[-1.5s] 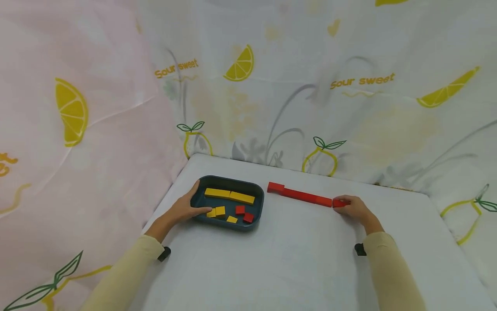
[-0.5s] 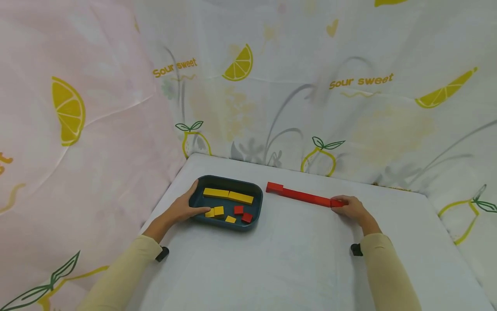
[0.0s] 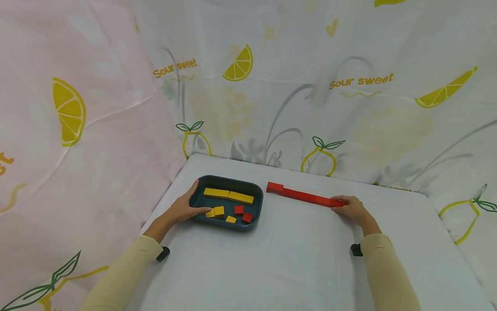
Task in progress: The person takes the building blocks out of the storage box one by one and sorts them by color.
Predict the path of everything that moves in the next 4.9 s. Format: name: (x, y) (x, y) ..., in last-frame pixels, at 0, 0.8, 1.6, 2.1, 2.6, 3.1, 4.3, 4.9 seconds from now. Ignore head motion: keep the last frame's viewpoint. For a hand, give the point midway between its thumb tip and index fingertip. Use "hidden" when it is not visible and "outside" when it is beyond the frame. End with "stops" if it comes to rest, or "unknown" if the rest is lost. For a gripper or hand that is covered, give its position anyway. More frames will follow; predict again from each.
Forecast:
right hand: (329, 204) (329, 200) (321, 168) (254, 178) (230, 189) (222, 197) (227, 211) (226, 211)

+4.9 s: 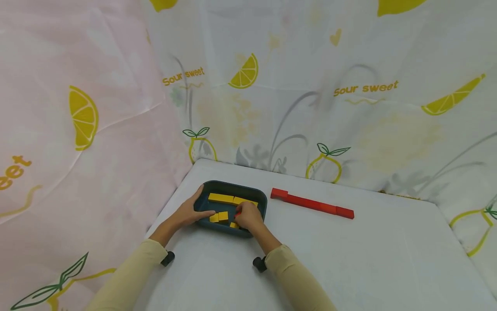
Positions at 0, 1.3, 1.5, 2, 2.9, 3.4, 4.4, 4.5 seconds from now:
small red block: (238, 210) (237, 208) (236, 207) (236, 208) (233, 210) (232, 211) (290, 211) (297, 213)
right hand: (230, 216) (227, 209) (226, 206) (225, 209) (222, 212) (222, 214) (281, 214) (289, 214)

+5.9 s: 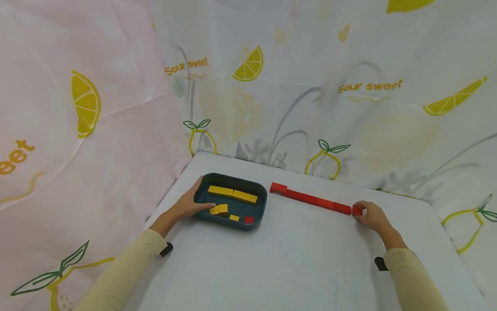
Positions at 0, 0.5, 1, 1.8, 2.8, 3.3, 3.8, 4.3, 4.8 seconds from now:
right hand: (352, 213) (351, 213) (351, 213) (351, 214) (351, 212) (357, 211) (362, 199) (307, 186) (254, 201)

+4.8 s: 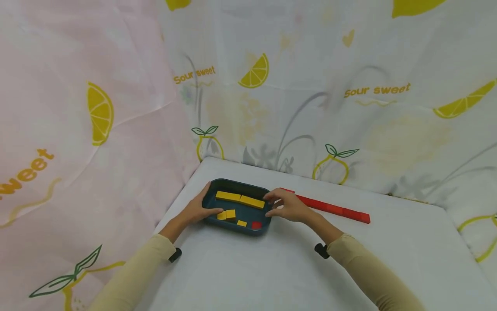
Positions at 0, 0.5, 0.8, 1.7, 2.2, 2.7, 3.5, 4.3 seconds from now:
small red block: (256, 225) (256, 225) (254, 225) (248, 217) (244, 210) (243, 205) (246, 200) (249, 197)
right hand: (261, 207) (245, 222) (247, 224) (242, 221) (235, 216) (233, 207) (236, 202) (237, 200)

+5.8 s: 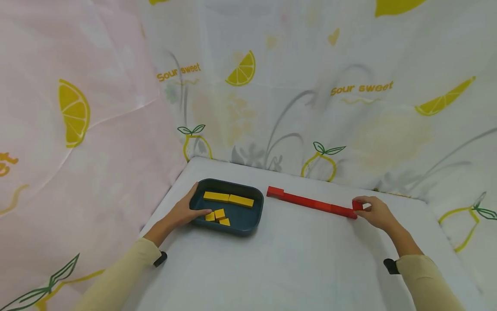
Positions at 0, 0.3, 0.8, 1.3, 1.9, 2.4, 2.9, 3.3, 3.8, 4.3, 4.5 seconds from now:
small red block: (357, 205) (364, 210) (363, 215) stops
right hand: (350, 209) (358, 213) (358, 218) (358, 218) (358, 218) (360, 215) (363, 207) (304, 191) (233, 206) (222, 201) (223, 201)

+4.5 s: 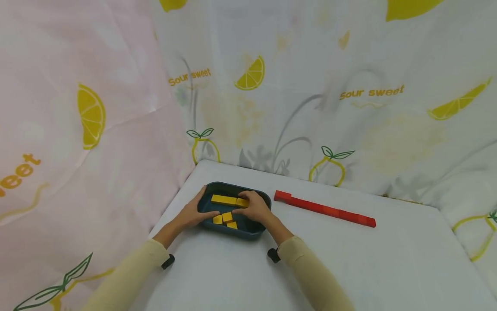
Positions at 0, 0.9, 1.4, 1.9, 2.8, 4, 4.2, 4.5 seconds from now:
long yellow block: (245, 203) (242, 208) (238, 206) (235, 206) (239, 203) (282, 213) (280, 217) (280, 218)
right hand: (231, 204) (235, 210) (230, 206) (227, 206) (231, 204) (274, 213) (272, 216) (272, 218)

